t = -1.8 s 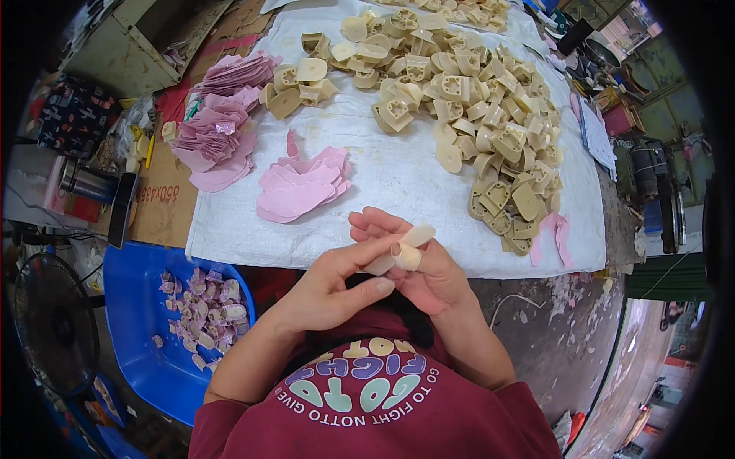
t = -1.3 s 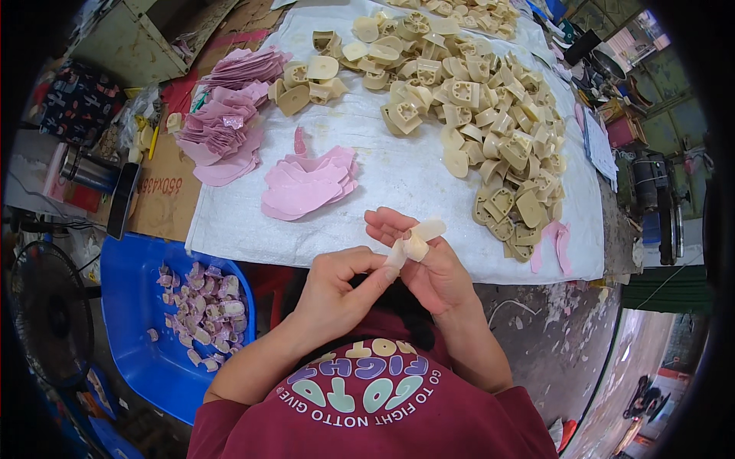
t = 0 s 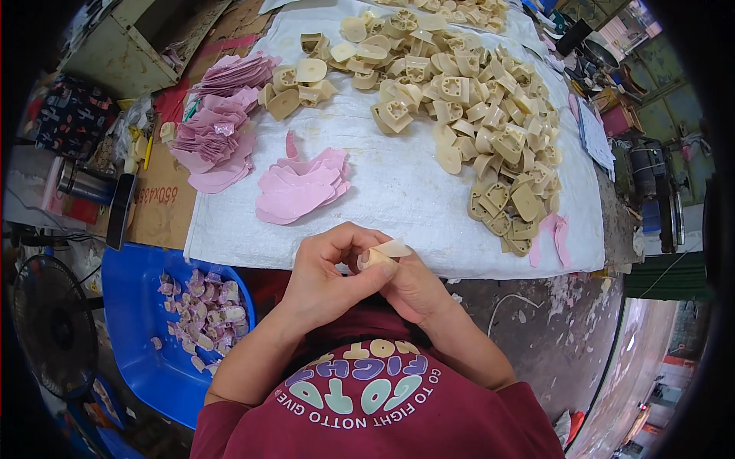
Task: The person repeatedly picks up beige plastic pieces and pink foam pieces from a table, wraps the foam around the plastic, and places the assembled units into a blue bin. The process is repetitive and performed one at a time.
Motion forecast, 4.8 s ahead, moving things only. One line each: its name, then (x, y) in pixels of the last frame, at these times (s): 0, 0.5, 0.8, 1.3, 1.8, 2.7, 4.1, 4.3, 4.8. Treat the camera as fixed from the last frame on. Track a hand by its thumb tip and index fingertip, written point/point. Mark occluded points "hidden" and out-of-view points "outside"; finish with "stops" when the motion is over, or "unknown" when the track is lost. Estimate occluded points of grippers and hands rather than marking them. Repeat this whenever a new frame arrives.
left hand: (389, 267)/(391, 246) (380, 286)/(382, 267) (379, 296)/(384, 271) (381, 291)/(394, 262) (378, 266)/(384, 249) (383, 270)/(375, 269) (358, 250)/(367, 237) (268, 236)/(268, 216) (262, 226)/(247, 186)
right hand: (366, 261)/(349, 232) (367, 268)/(341, 234) (369, 272)/(337, 239) (383, 264)/(328, 246) (380, 250)/(345, 227) (370, 251)/(344, 230) (372, 247)/(344, 237) (327, 235)/(322, 207) (305, 217)/(298, 204)

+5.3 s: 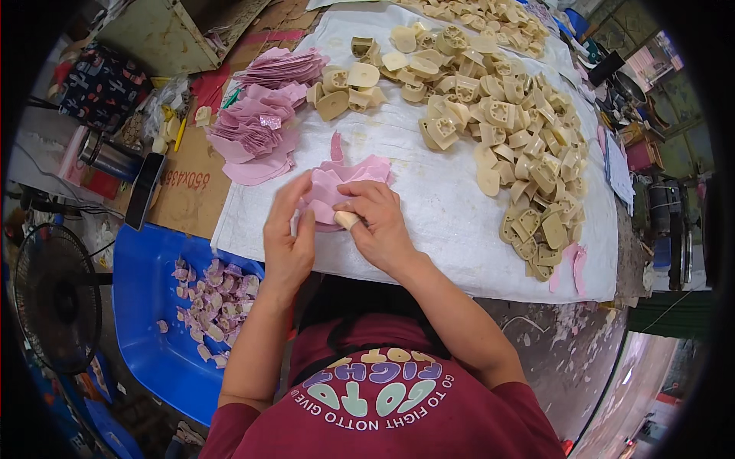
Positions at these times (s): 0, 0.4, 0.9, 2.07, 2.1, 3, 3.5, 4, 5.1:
pink glitter foam strip: (327, 197) (423, 196) (362, 220) (386, 254) (386, 253) (403, 243) (430, 236) (395, 273) (406, 262)
beige plastic heel piece: (488, 181) (488, 181) (496, 179) (414, 288) (415, 286) (409, 262) (410, 266) (408, 266) (380, 279)
left hand: (307, 213)/(308, 175) (335, 231)/(319, 188) (346, 214)/(360, 202) (370, 256)/(403, 232) (371, 256)/(404, 232) (377, 251)/(394, 240) (389, 259)/(399, 224) (402, 251)/(415, 215) (374, 296)/(372, 284)
right hand: (347, 216)/(340, 208) (445, 224)/(443, 205) (496, 189)/(496, 168) (424, 288)/(434, 277) (424, 288)/(436, 275) (428, 276)/(428, 256) (431, 276)/(428, 255) (413, 278)/(419, 253) (419, 287)/(453, 218)

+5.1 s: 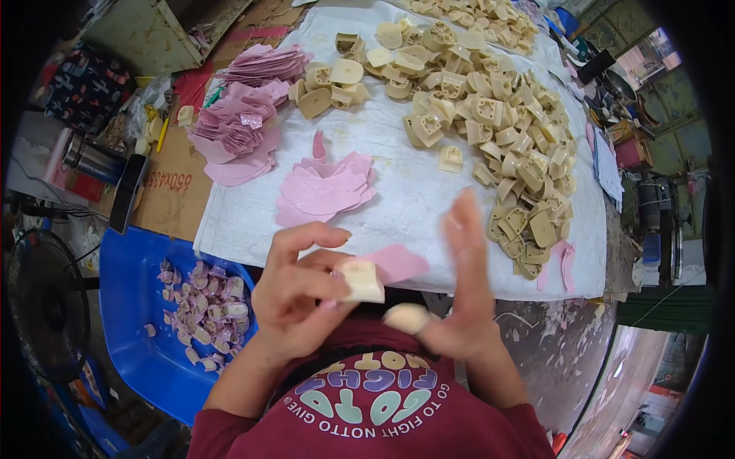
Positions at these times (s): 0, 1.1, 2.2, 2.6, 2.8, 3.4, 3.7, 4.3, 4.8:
pink glitter foam strip: (388, 264) (379, 263) (373, 267) (373, 253) (356, 271) (364, 252) (365, 269) (376, 265) (380, 269)
beige plastic heel piece: (361, 281) (373, 253) (378, 271) (383, 255) (369, 252) (362, 266) (364, 275) (385, 268) (384, 270)
left hand: (355, 298)/(353, 287) (370, 265)/(370, 258) (379, 266)/(374, 257) (376, 262)/(367, 225) (348, 238)/(371, 216) (340, 228)/(347, 197) (355, 232)/(352, 200) (374, 283)/(354, 202) (376, 282)/(394, 216)
right hand: (402, 289)/(436, 217) (390, 283)/(388, 248) (393, 276)/(394, 267) (401, 265)/(400, 255) (385, 278)/(381, 263) (367, 265)/(354, 228) (372, 258)/(356, 232) (381, 291)/(371, 242) (405, 245)/(390, 231)

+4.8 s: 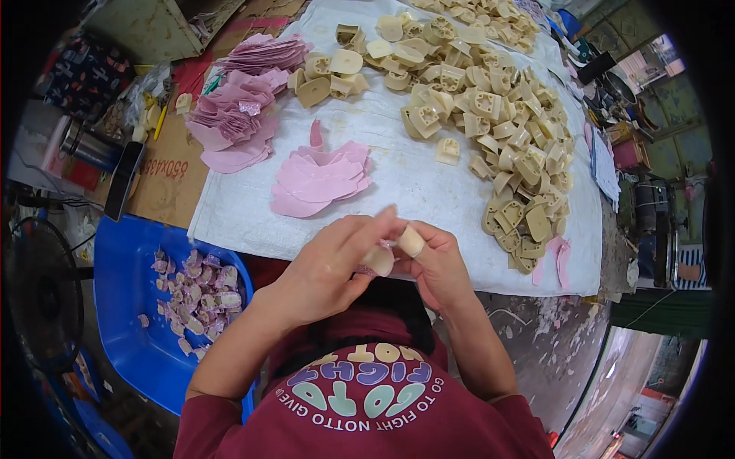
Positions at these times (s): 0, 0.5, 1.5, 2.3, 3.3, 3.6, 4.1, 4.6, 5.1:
pink glitter foam strip: (373, 258) (377, 276) (391, 239) (392, 224) hidden hidden hidden hidden hidden
beige plastic heel piece: (378, 259) (381, 266) (391, 239) (382, 222) hidden hidden hidden hidden hidden
pink glitter foam strip: hidden hidden hidden hidden hidden (312, 182) (383, 163) (336, 204) (338, 192)
beige plastic heel piece: (448, 151) (448, 151) (448, 151) (448, 151) (448, 151) (448, 151) (448, 151) (449, 147) (439, 176)
left hand: (370, 272)/(388, 204) (371, 280)/(376, 242) (395, 258)/(377, 228) (383, 253)/(382, 203) (195, 264)/(187, 253) (227, 241)/(199, 211) (268, 200)/(247, 164) (322, 195)/(334, 188) (324, 184)/(343, 173)
right hand: (399, 235)/(384, 221) (404, 249)/(388, 242) (415, 227)/(396, 208) (388, 246)/(393, 190) (350, 219)/(350, 189) (328, 199)/(324, 187) (401, 187)/(399, 177) (428, 170)/(433, 145) (427, 181)/(428, 164)

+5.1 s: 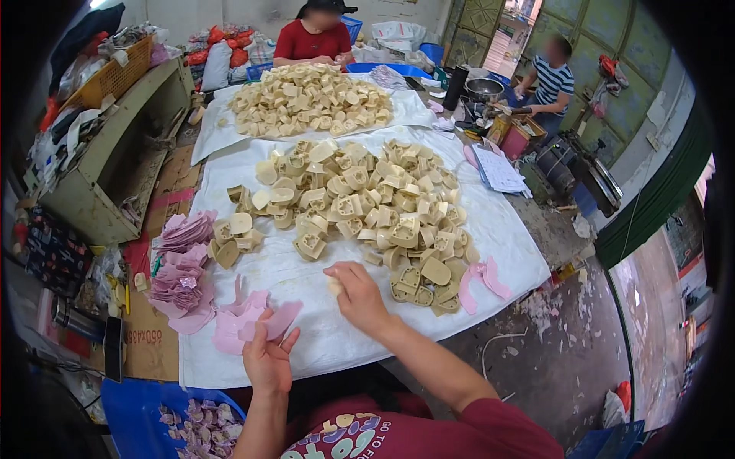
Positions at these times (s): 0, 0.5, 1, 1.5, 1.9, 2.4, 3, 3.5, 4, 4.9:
pink glitter foam strip: (273, 322) (292, 313) (276, 340) (277, 330) (280, 337) (272, 342) (295, 343) (302, 364) (302, 349) (320, 341)
beige plastic heel piece: (338, 281) (298, 355) (300, 305) (320, 319) (287, 356) (285, 354) (297, 348) (300, 354) (301, 343) (299, 364)
left hand: (260, 321)/(272, 307) (271, 313)/(293, 312) (279, 334)/(298, 316) (259, 327)/(273, 314) (259, 343)/(282, 318) (260, 345)/(282, 320) (286, 347)/(300, 339) (303, 355)/(296, 314) (288, 338)/(300, 330) (309, 380)/(303, 375)
right hand: (335, 287)/(329, 275) (309, 357)/(291, 337) (299, 320)/(284, 313) (335, 322)/(322, 299) (311, 361)/(301, 345) (309, 359)/(304, 342) (324, 353)/(312, 338) (321, 353)/(313, 343) (317, 346)/(316, 335) (335, 346)/(326, 303)

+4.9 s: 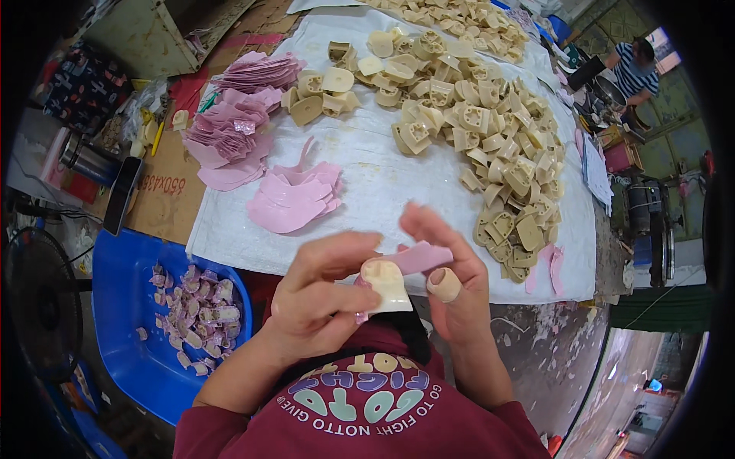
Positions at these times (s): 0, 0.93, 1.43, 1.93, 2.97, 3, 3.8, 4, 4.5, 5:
pink glitter foam strip: (411, 259) (384, 250) (374, 259) (357, 250) hidden hidden (352, 273) (366, 257) (375, 284) (376, 276)
beige plastic heel piece: (385, 286) (385, 250) (384, 265) (367, 252) (355, 260) (354, 258) (363, 274) (378, 263) (382, 278) (379, 266)
left hand: (370, 303)/(374, 299) (376, 262)/(376, 250) (382, 257)/(375, 248) (368, 251)/(361, 225) (348, 229)/(348, 193) (348, 227)/(348, 191) (365, 300)/(327, 189) (377, 290)/(343, 181) (353, 283)/(396, 242) (362, 280)/(375, 242)
right hand: (433, 274)/(422, 212) (381, 267)/(391, 245) (397, 258)/(393, 244) (390, 251)/(384, 237) (359, 250)/(342, 219) (358, 250)/(343, 218) (369, 279)/(344, 250) (385, 249)/(367, 211) (391, 257)/(376, 251) (403, 247)/(388, 237)

